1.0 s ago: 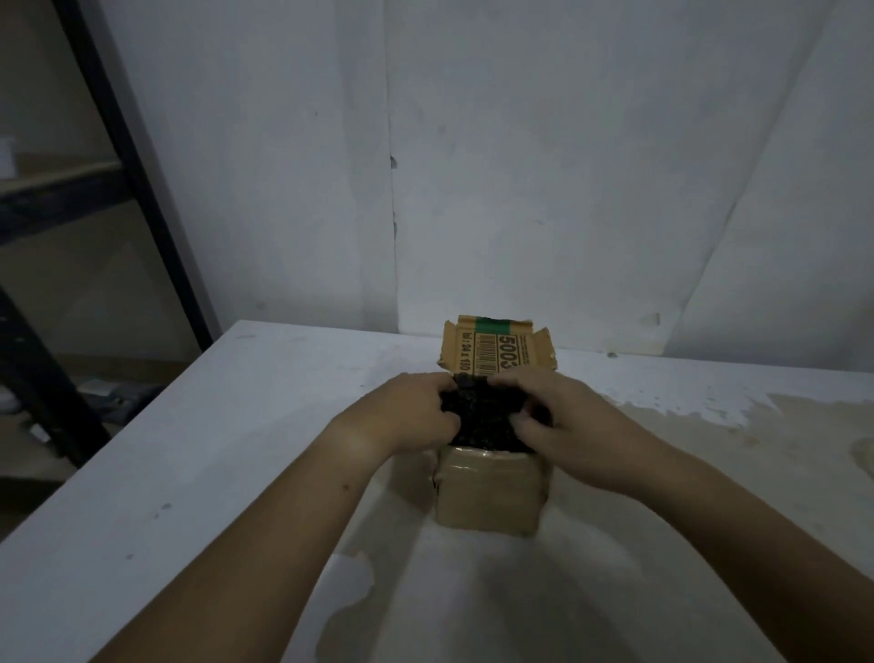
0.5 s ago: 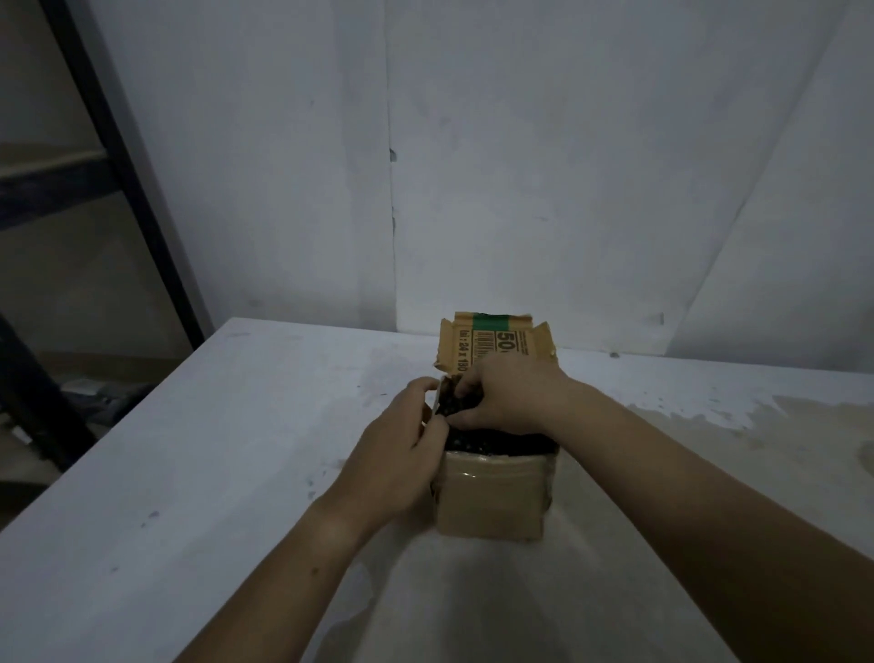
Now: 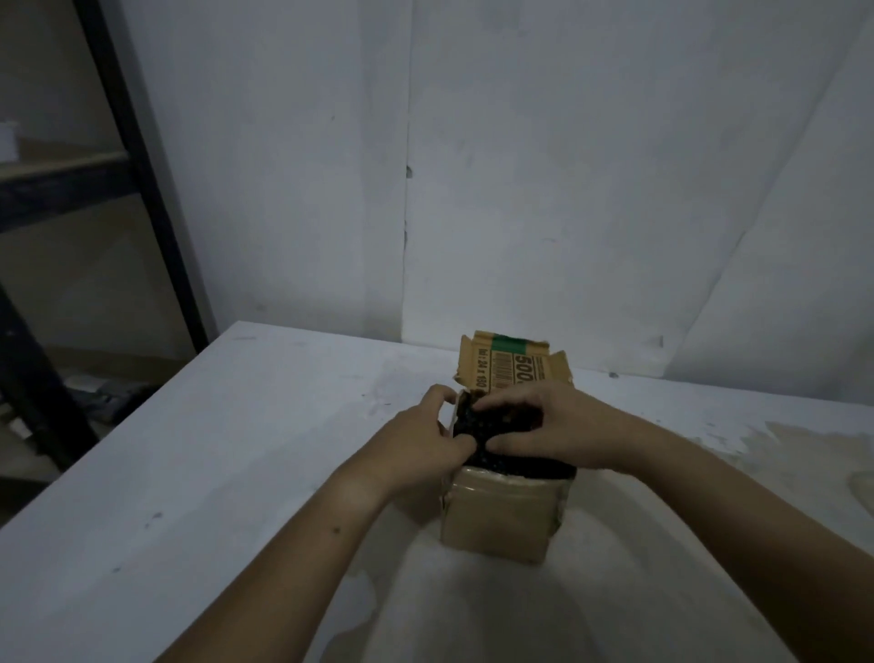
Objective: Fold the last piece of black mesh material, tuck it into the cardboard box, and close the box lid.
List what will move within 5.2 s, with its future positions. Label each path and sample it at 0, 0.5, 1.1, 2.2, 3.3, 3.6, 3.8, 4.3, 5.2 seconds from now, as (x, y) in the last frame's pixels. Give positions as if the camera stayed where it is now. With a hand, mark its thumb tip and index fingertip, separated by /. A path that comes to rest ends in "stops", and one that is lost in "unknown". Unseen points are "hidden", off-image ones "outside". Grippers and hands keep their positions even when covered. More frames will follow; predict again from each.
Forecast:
black mesh material: (503, 427) (482, 434) (498, 436) (522, 450) hidden hidden hidden hidden hidden
small cardboard box: (504, 484) (501, 484) (510, 487) (520, 485) (521, 484) (524, 485) (525, 488) (520, 491) (519, 493)
left hand: (474, 434)/(465, 394) (469, 455)/(461, 390) (473, 455)/(482, 394) (468, 422)/(477, 392) (475, 435)/(497, 408) (479, 444)/(495, 414) (483, 452)/(506, 418) (520, 522)/(504, 429) (509, 515)/(499, 425)
right hand: (485, 441)/(467, 405) (463, 463)/(446, 428) (499, 470)/(482, 418) (579, 420)/(563, 403) (583, 483)/(575, 465) (521, 527)/(503, 551) (521, 509)/(502, 518) (512, 529)/(501, 533) (518, 513)/(560, 433)

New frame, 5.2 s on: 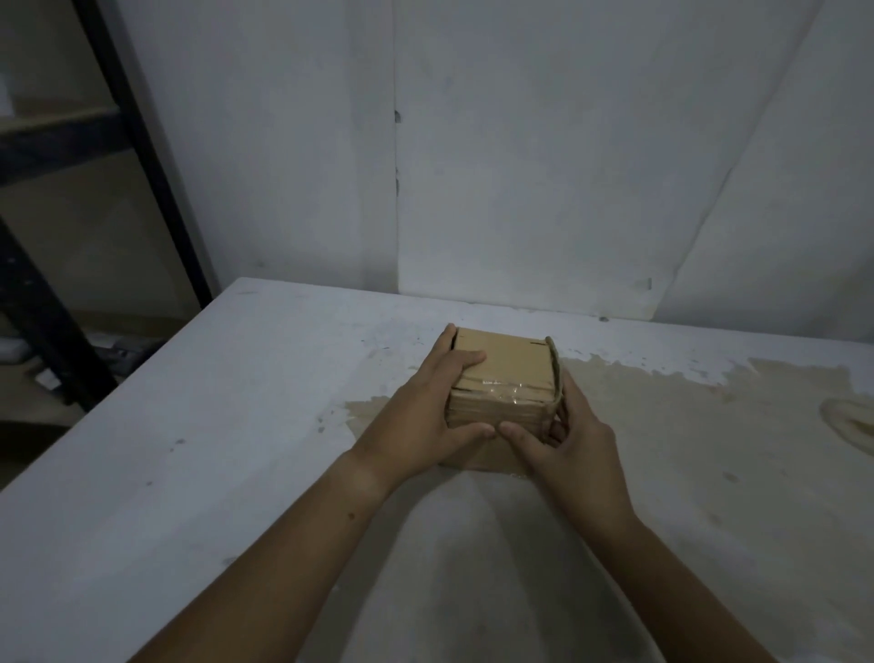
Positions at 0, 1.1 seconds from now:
small cardboard box: (500, 403) (497, 369)
left hand: (494, 429)/(485, 351) (469, 409)/(476, 354)

